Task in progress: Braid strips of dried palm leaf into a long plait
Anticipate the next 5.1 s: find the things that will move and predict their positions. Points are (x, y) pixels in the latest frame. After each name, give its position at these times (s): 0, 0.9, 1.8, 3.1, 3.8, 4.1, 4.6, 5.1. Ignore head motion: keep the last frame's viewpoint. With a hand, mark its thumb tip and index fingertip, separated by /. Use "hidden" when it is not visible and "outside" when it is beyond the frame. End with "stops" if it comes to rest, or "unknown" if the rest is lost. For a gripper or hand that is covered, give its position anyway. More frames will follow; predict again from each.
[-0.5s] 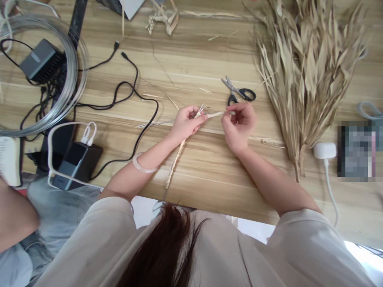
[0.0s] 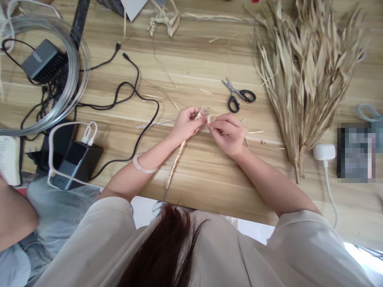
left hand: (212, 118)/(203, 117) (211, 112)/(205, 119) (211, 111)/(206, 117) (212, 115)/(206, 116) (209, 115)/(206, 117) (209, 117)/(210, 116) (215, 118)/(214, 114) (215, 120)/(215, 113)
right hand: (211, 125)/(207, 128) (209, 123)/(207, 123) (209, 120)/(208, 122) (209, 121)/(209, 123) (209, 121)/(214, 109) (208, 121)/(210, 113) (213, 115)/(217, 111) (213, 113)/(217, 115)

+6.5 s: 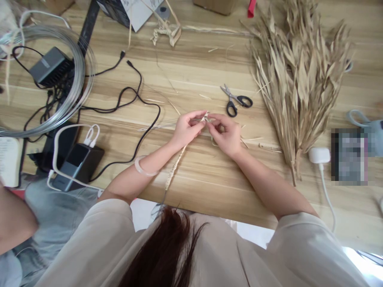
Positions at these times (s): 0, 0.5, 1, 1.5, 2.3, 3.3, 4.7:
right hand: (210, 125)/(207, 117) (210, 131)/(205, 132) (210, 125)/(207, 116) (210, 121)/(206, 117) (211, 123)/(207, 121) (209, 126)/(208, 128) (210, 124)/(206, 123)

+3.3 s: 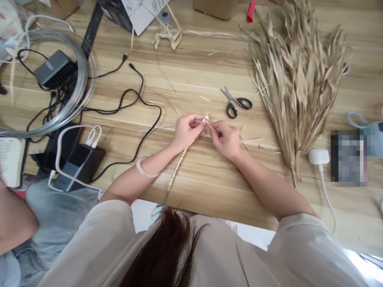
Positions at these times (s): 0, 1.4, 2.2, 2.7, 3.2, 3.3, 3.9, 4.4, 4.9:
left hand: (209, 123)/(207, 120) (208, 121)/(204, 118) (208, 122)/(208, 117) (209, 120)/(207, 120) (208, 119)/(206, 121) (208, 117)/(203, 121) (207, 111)/(206, 120) (208, 112)/(207, 122) (212, 117)/(208, 124)
right hand: (210, 128)/(208, 129) (210, 126)/(206, 124) (209, 127)/(202, 122) (209, 129)/(207, 132) (209, 130)/(206, 133) (209, 130)/(205, 132) (213, 124)/(211, 128) (215, 118)/(214, 125) (215, 118)/(215, 125)

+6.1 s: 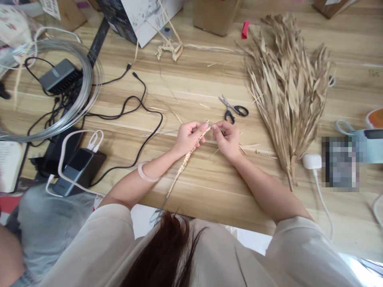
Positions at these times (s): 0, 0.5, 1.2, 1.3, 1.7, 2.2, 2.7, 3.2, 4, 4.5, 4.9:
left hand: (210, 123)/(205, 134) (208, 128)/(203, 131) (208, 133)/(205, 136) (209, 133)/(206, 135) (208, 134)/(204, 138) (205, 135)/(203, 139) (207, 134)/(204, 137) (207, 129)/(203, 133) (203, 130)/(198, 134) (204, 128)/(200, 132) (210, 124)/(206, 131)
right hand: (213, 125)/(212, 131) (213, 126)/(212, 131) (207, 133)/(210, 134) (208, 132)/(211, 134) (208, 133)/(210, 134) (206, 134)/(209, 135) (207, 132)/(211, 134) (207, 132)/(208, 132) (205, 133)/(205, 131) (205, 133)/(204, 131) (207, 130)/(207, 132)

